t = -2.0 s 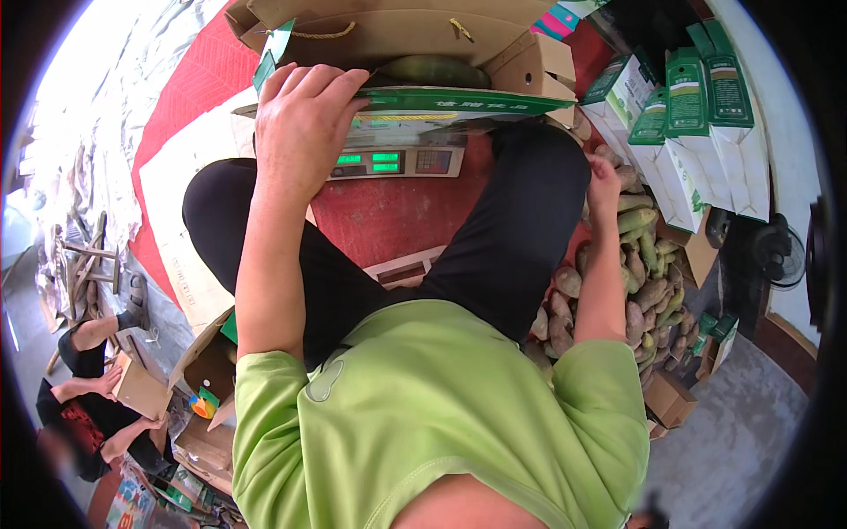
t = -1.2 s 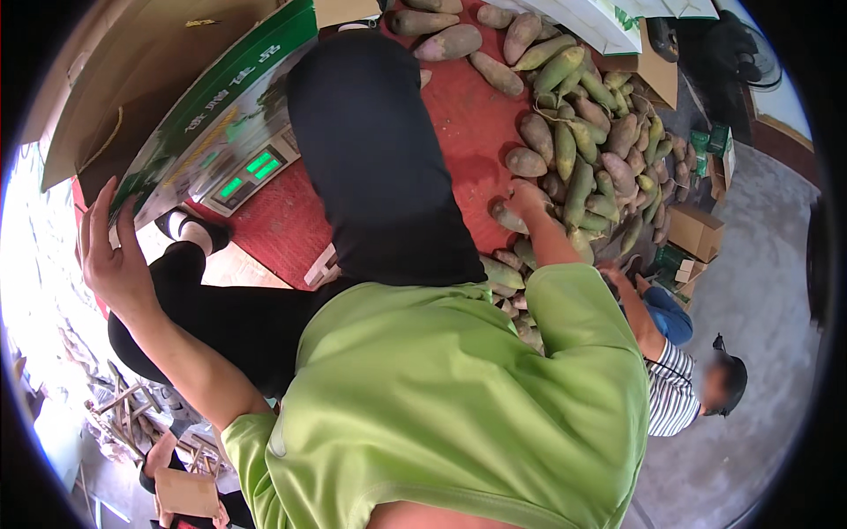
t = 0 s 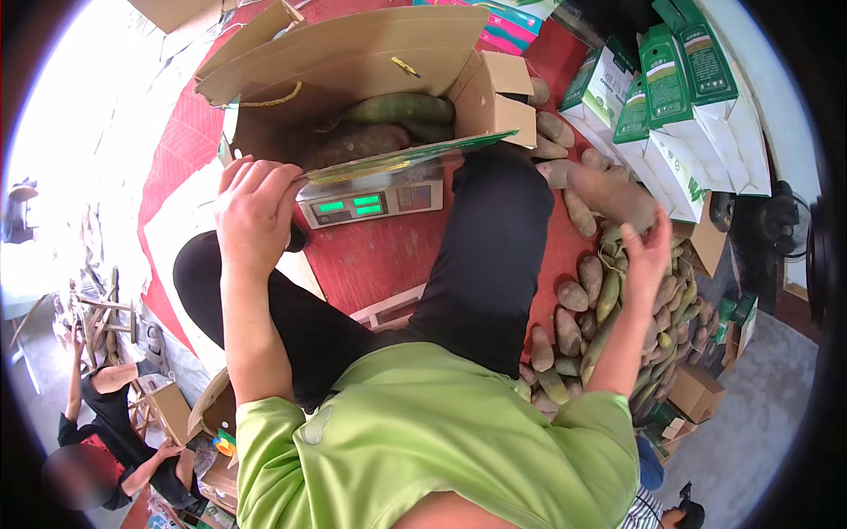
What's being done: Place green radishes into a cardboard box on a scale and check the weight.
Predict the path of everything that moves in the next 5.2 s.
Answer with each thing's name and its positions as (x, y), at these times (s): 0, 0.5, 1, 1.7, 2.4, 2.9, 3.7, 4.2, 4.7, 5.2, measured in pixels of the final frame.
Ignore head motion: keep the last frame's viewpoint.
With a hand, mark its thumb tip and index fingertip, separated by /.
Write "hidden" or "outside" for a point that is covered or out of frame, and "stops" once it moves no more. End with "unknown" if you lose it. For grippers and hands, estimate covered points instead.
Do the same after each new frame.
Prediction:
green and white cardboard box with green flaps: (371, 108) (337, 107) (311, 148) (332, 151) (265, 159) (299, 130) (120, 236) (116, 335) (210, 366) (211, 353)
brownish radish: (611, 196) (372, 63) (340, 119) (340, 119) (340, 119) (340, 119) (184, 246) (135, 310) (205, 351) (211, 355)
left hand: (295, 178)/(294, 170) (300, 175)/(297, 171) (300, 172)/(293, 146) (306, 166)/(303, 140) (308, 168)/(305, 150) (306, 182)/(311, 172) (143, 239)/(138, 239) (137, 389)/(134, 388) (213, 421)/(213, 421) (184, 396)/(182, 385)
right hand: (625, 226)/(653, 202) (397, 65)/(417, 20) (576, 147)/(578, 135) (548, 252)/(547, 246) (560, 163)/(559, 149) (488, 27)/outside outside (114, 235)/(118, 218) (204, 328)/(204, 325) (174, 251)/(172, 240)

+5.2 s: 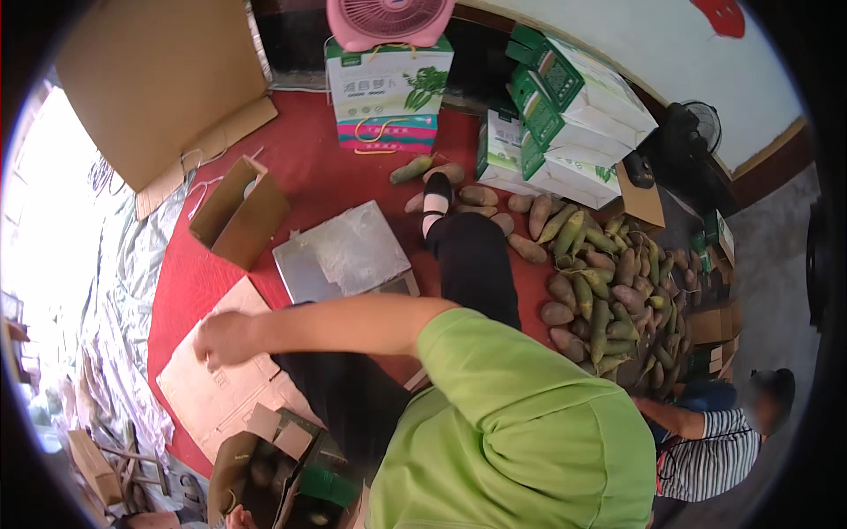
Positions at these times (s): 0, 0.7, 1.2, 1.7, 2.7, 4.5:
green and white cardboard box with green flaps: (262, 469) (244, 475) stops
green and white cardboard box with yellow handles: (589, 86) (600, 71) (592, 77) (593, 90) (599, 113) (267, 271)
left hand: (244, 515)/(239, 507) (347, 287)/(348, 281) (346, 292)/(344, 286) (344, 295)/(342, 291) (344, 291)/(343, 284) (296, 279)/(305, 265)
right hand: (216, 368)/(211, 361) (544, 96)/(549, 82) (592, 124)/(602, 107) (629, 113)/(624, 135) (617, 198)/(601, 188) (417, 266)/(392, 243)

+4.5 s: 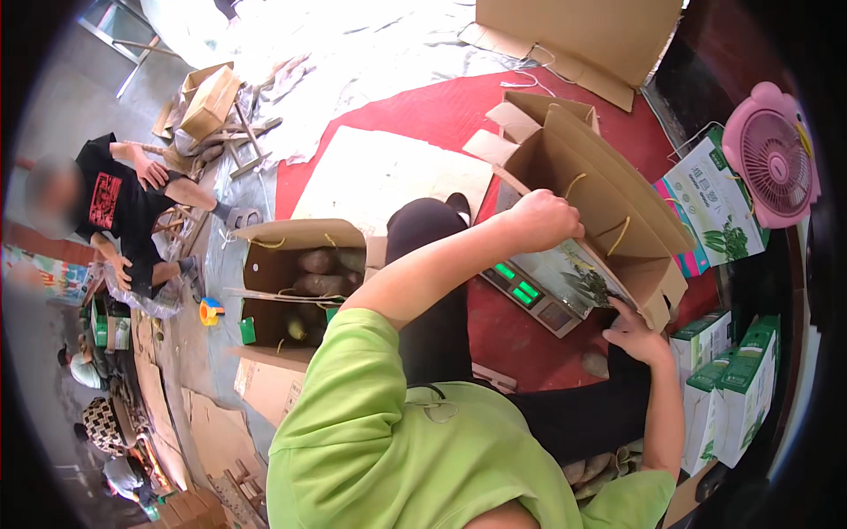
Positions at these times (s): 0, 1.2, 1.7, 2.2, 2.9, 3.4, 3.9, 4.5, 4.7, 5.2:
green and white cardboard box with yellow handles: (589, 218) (604, 232) (602, 232) (612, 241) (609, 240) (609, 239) (621, 240) (621, 248) (625, 251) (605, 251)
brownish green radish: (608, 369) (608, 369) (608, 369) hidden hidden (702, 284) (559, 236) (571, 258) (575, 265) (584, 281)
left hand: (558, 234)/(572, 235) (540, 199)/(545, 195) (538, 200)/(544, 198) (548, 223)/(560, 220) (554, 238)/(569, 238) (560, 243)/(572, 239) (558, 245)/(571, 244) (555, 236)/(569, 235) (553, 234)/(571, 235) (538, 230)/(555, 227)
right hand: (607, 337)/(614, 303) (506, 424)/(509, 421) (554, 420)/(561, 415) (599, 366)/(607, 357) (614, 380)/(625, 376) (689, 305)/(717, 268) (561, 261)/(568, 240) (717, 331)/(717, 319) (657, 384)/(656, 385) (618, 417)/(632, 414)

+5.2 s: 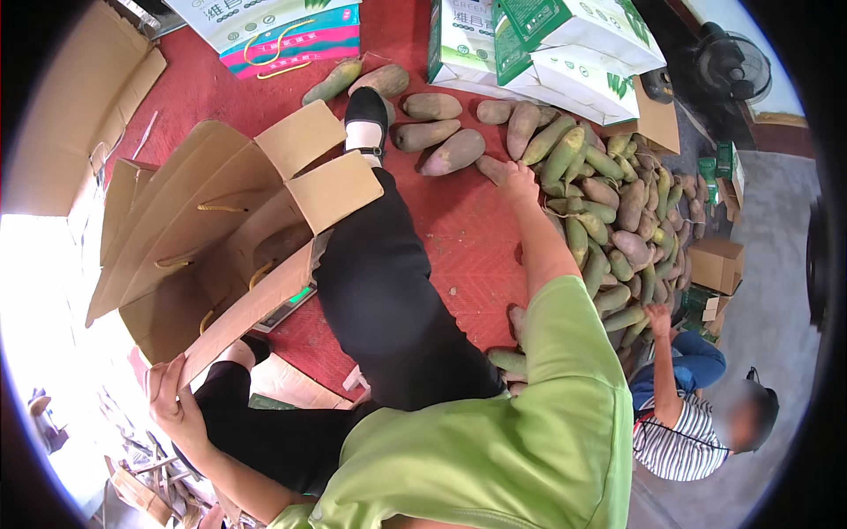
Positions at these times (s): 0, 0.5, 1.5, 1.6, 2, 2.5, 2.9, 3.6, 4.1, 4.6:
green and white cardboard box with yellow handles: (225, 245) (223, 244) (204, 260) (196, 261) (190, 249) (207, 249) (208, 250) (220, 252) (198, 264) (183, 292)
tapered brownish radish: (495, 171) (487, 189) (396, 113) (297, 136) (220, 261) (252, 227) (277, 204) stops
plump purplish radish: (453, 153) (453, 153) (453, 153) (453, 153) (453, 153) (453, 153) (453, 153) (458, 152) (468, 183) (233, 196)
left hand: (182, 381)/(177, 359) (182, 386)/(177, 361) (191, 371)/(186, 353) (188, 371)/(184, 355) (186, 370)/(182, 352) (185, 373)/(182, 354) (182, 385)/(178, 364) (188, 377)/(182, 358) (191, 373)/(185, 355) (198, 375)/(193, 362)
right hand: (505, 185)/(511, 163) (495, 217)/(501, 185) (397, 179)/(396, 93) (327, 194)/(286, 98) (254, 267)/(250, 250) (369, 99)/(365, 78) (448, 170)/(463, 161) (447, 152)/(480, 163) (488, 181)/(479, 179) (388, 176)/(348, 86)

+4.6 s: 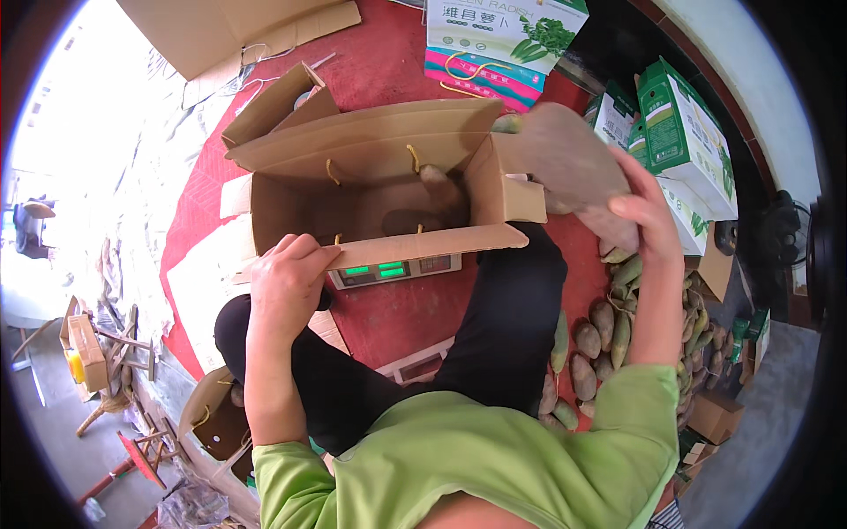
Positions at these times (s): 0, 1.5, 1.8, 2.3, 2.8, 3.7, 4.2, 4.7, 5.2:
green and white cardboard box with yellow handles: (377, 192) (410, 186) (420, 180) (397, 182) (387, 192) (355, 205) (359, 202) (396, 191) (411, 180)
plump purplish radish: (572, 161) hidden (365, 227) stops
dark green radish: (560, 341) (560, 341) (557, 342) (550, 331) (593, 250) (427, 195) (361, 202) (384, 196) (384, 196)
left hand: (328, 266)/(335, 251) (317, 252)/(330, 237) (330, 251)/(339, 236) (327, 266)/(334, 247) (339, 269)/(342, 252) (335, 276)/(345, 260) (339, 275)/(346, 261) (327, 264)/(337, 246) (306, 247)/(311, 227)
right hand: (618, 205)/(593, 147) (579, 270)/(581, 257) (558, 347)/(573, 336) (541, 356)/(563, 343) (585, 284)/(597, 259) (450, 206)/(458, 187) (384, 213)/(385, 186) (513, 146)/(506, 120) (563, 349)/(565, 345)

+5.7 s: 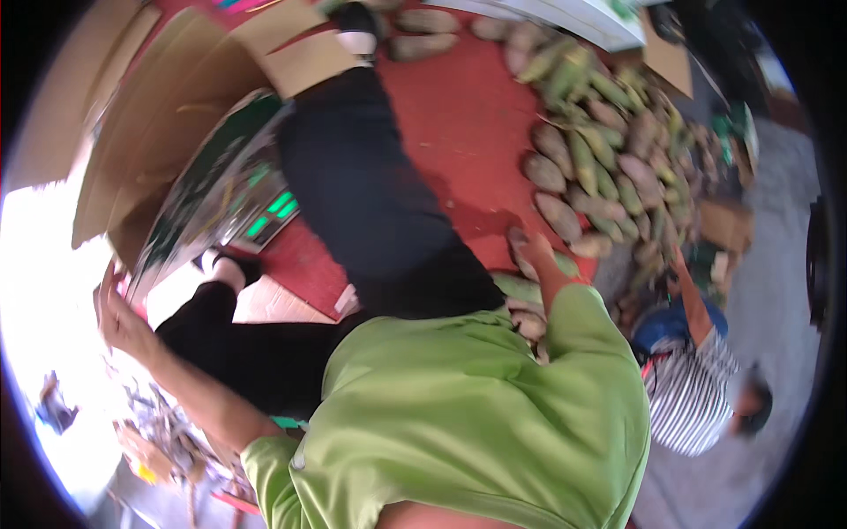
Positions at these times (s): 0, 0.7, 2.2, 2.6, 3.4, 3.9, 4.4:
green and white cardboard box with yellow handles: (192, 145) (170, 168) (168, 157) (189, 143) (185, 157) (165, 171) (149, 195)
slender reddish brown radish: (524, 251) (515, 236) (278, 134) stops
olive green radish: hidden hidden hidden hidden hidden (582, 131) (581, 73)
left hand: (107, 286)/(109, 260) (200, 264)/(172, 264) (187, 275)/(163, 259) (143, 274)/(138, 259) (130, 252)/(125, 244) (173, 266)/(151, 259) (198, 292)/(167, 281)
right hand: (514, 241)/(526, 222) (514, 253)/(525, 235) (392, 20)/(388, 3) (479, 187)/(478, 183) (594, 123)/(586, 126) (602, 138)/(599, 139) (625, 80)/(622, 73)

